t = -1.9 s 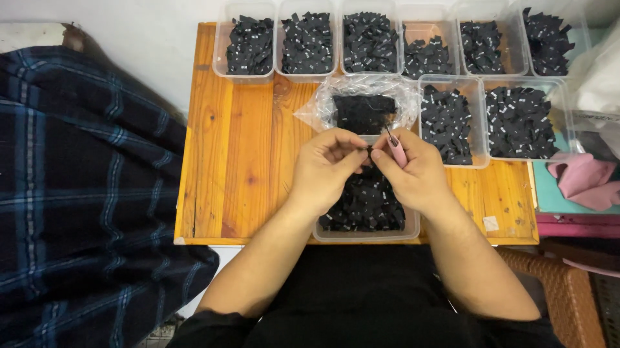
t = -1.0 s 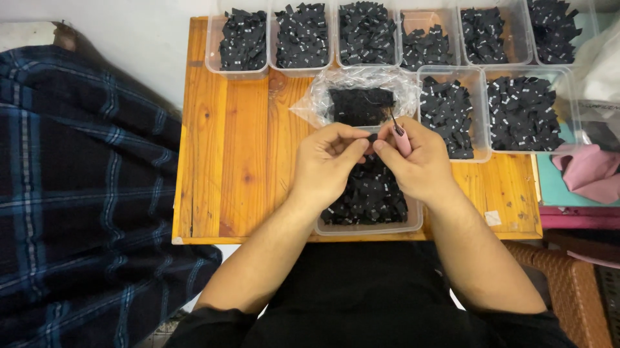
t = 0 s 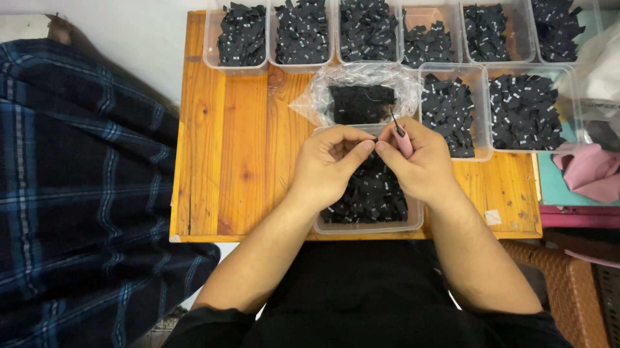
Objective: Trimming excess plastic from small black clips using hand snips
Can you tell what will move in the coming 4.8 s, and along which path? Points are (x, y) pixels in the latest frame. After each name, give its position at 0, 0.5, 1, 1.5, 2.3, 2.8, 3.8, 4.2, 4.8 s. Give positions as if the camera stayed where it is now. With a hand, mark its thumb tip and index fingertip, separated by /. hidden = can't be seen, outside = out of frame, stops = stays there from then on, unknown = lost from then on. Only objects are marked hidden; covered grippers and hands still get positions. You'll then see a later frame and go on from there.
pink-handled snips: (402, 139) (402, 138) (407, 132) (410, 132) (412, 133) (408, 138) (406, 141) (389, 145) (391, 146)
small black clip: (375, 141) (374, 141) (366, 129) (374, 130) hidden hidden hidden hidden hidden
left hand: (372, 143)/(373, 136) (369, 142)/(371, 136) (359, 136)/(362, 120) (361, 131)/(360, 113) (341, 73)/(338, 56) (362, 52)/(367, 38) (341, 154)/(344, 146) (351, 153)/(353, 139) (353, 153)/(360, 140)
right hand: (379, 140)/(380, 139) (380, 142)/(381, 142) (385, 133)/(382, 130) (384, 133)/(384, 128) (388, 135)/(388, 136) (385, 142)/(386, 141) (382, 141)/(382, 138) (365, 147)/(366, 135) (367, 153)/(368, 143)

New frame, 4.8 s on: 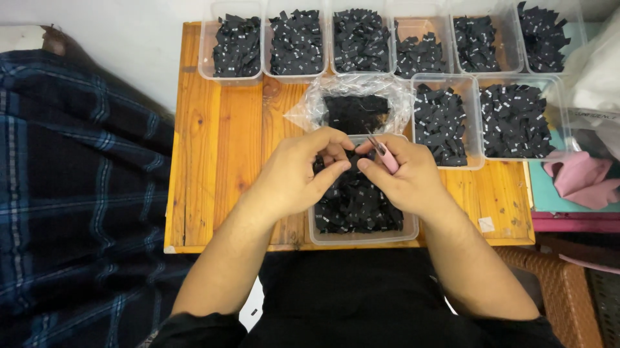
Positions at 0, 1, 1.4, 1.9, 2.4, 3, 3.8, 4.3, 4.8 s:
pink-handled snips: (385, 156) (396, 146) (378, 137) (366, 146) (367, 146) (367, 145) (365, 146) (391, 144) (396, 144)
small black clip: (353, 158) (366, 150) (347, 130) (350, 134) (349, 134) (349, 133) (348, 133) (357, 143) (364, 148)
left hand: (347, 164)/(354, 150) (362, 155)/(363, 145) (350, 133)/(352, 126) (348, 133)/(351, 126) (350, 136)/(352, 133) (350, 136)/(352, 132) (348, 137)/(350, 133) (352, 147)/(356, 125) (357, 154)/(364, 126)
right hand: (362, 163)/(362, 153) (374, 145)/(372, 145) (382, 141)/(366, 146) (368, 149)/(362, 154) (367, 148)/(362, 152) (367, 145)/(360, 152) (367, 148)/(362, 159) (368, 145)/(371, 140) (372, 147)/(374, 143)

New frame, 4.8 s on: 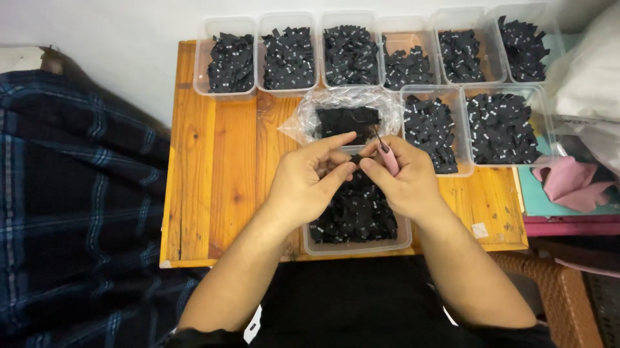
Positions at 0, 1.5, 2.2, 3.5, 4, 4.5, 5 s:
pink-handled snips: (387, 155) (429, 146) (386, 157) (391, 151) stops
left hand: (349, 166)/(354, 138) (325, 177)/(330, 174) (335, 181)/(340, 166) (334, 175)/(331, 174) (323, 177)/(327, 166) (323, 208)/(330, 199) (332, 185)/(334, 179)
right hand: (364, 158)/(365, 154) (406, 149)/(402, 126) (364, 159)/(361, 143) (368, 154)/(368, 156) stops

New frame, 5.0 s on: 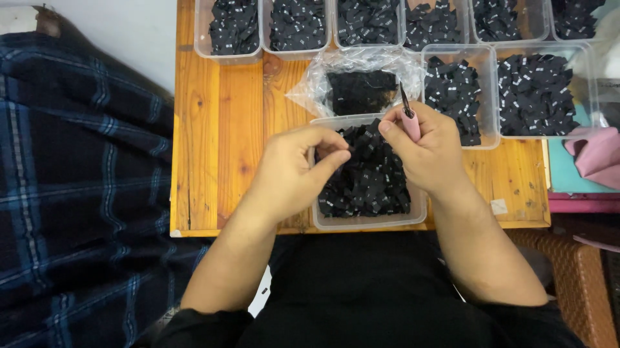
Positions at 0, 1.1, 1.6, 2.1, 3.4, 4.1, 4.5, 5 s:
pink-handled snips: (410, 119) outside outside (416, 57) (382, 138) (412, 131) (418, 116) outside
small black clip: (350, 150) (311, 80) (309, 76) (285, 44) hidden hidden hidden hidden
small black clip: hidden hidden hidden hidden hidden (372, 146) (375, 134) hidden
small black clip: hidden hidden hidden hidden hidden (362, 136) (352, 131) (344, 133)
left hand: (344, 155)/(347, 148) (306, 85)/(302, 80) (304, 80)/(299, 76) (293, 40)/(298, 30) (338, 162)/(344, 148) (357, 138)/(361, 132) (345, 134)/(349, 123) (346, 136)/(340, 134)
right hand: (383, 121)/(385, 124) (394, 7)/(393, 24) (390, 4)/outside (394, 65)/(383, 44) (378, 150)/(384, 137) (380, 147)/(397, 144) (383, 134)/(402, 130) (391, 12)/(406, 12)

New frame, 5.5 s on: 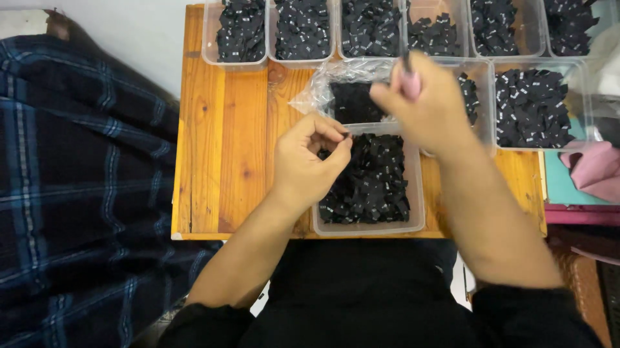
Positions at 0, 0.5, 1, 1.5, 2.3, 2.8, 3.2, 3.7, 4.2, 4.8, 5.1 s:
pink-handled snips: (409, 74) (414, 141) (411, 154) (383, 134) (370, 140) (371, 140) (371, 141) (372, 141) (371, 141) (388, 139) (408, 144)
small black clip: (347, 134) (368, 145) (373, 152) (356, 122) (348, 122) (350, 124) (352, 123) (353, 123) (350, 122) (357, 126) (371, 137)
left hand: (349, 139)/(340, 142) (363, 154)/(365, 152) (367, 155)/(372, 146) (353, 127)/(356, 124) (347, 125)/(355, 131) (349, 126)/(355, 128) (350, 128)/(355, 127) (351, 127)/(355, 127) (349, 127)/(353, 126) (353, 129)/(358, 124) (368, 139)/(371, 123)
right hand: (376, 89)/(400, 96) (378, 152)/(379, 140) (377, 157)/(378, 150) (393, 139)/(370, 143) (374, 150)/(370, 150) (375, 151)/(371, 149) (376, 151)/(371, 149) (376, 150)/(373, 148) (374, 152)/(373, 150) (382, 144)/(378, 136) (384, 140)/(379, 133)

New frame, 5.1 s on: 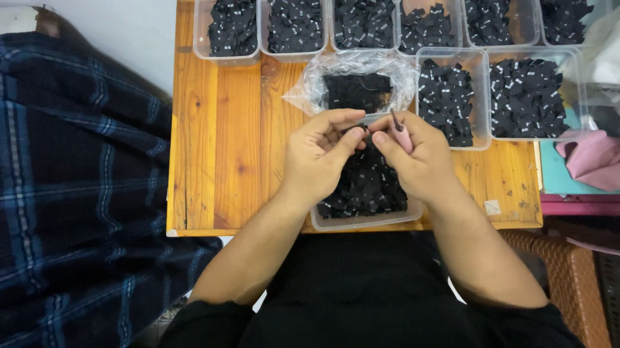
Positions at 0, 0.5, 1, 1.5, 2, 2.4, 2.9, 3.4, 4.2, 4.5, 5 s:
pink-handled snips: (401, 134) (410, 130) (403, 133) (368, 134) (368, 134) (366, 134) (366, 134) (365, 135) (368, 135) (373, 133) (405, 140)
small black clip: (363, 129) (372, 135) (352, 125) (340, 115) (347, 119) (347, 119) (346, 118) (347, 119) (347, 119) (352, 123) hidden
left hand: (361, 130)/(363, 114) (370, 141)/(364, 120) (355, 128)/(354, 108) (339, 120)/(344, 114) (347, 123)/(350, 118) (346, 123)/(349, 118) (346, 123)/(350, 118) (347, 122)/(350, 119) (347, 123)/(351, 118) (350, 124)/(354, 116) (375, 147)/(380, 137)
right hand: (376, 131)/(372, 124) (383, 134)/(384, 133) (382, 141)/(385, 114) (370, 142)/(366, 143) (370, 143)/(365, 143) (370, 144)/(367, 143) (370, 142)/(366, 143) (369, 143)/(364, 144) (374, 139)/(366, 145) (376, 140)/(369, 142) (379, 135)/(383, 131)

